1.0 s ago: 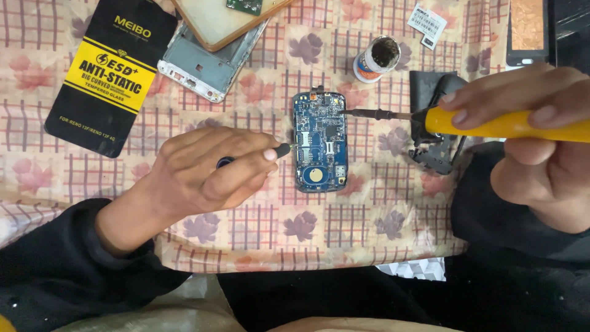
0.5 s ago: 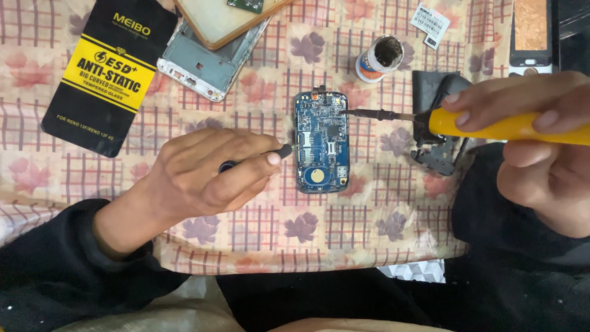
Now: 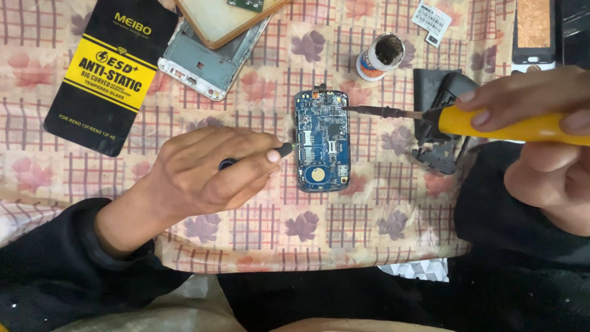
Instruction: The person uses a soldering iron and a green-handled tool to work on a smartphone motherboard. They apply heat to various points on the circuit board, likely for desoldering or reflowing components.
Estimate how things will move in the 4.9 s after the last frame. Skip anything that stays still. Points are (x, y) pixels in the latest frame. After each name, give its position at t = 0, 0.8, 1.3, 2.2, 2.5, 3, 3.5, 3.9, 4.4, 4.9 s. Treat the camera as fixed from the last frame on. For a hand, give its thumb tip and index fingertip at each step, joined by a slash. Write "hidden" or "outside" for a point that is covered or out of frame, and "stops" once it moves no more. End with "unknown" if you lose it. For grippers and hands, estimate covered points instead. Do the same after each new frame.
yellow-handled soldering iron: (486, 124) (479, 123) (458, 124) (450, 128) (449, 128) (462, 126) (455, 126) (452, 132) (453, 137) (448, 137)
right hand: (522, 168)/(530, 131) (516, 158)/(542, 123) (488, 140)/(501, 125) (481, 150)/(503, 130) (479, 153)/(499, 137) (482, 148)/(512, 131) (481, 149)/(490, 133) (477, 153)/(493, 139) (478, 160)/(497, 143) (473, 163)/(488, 145)

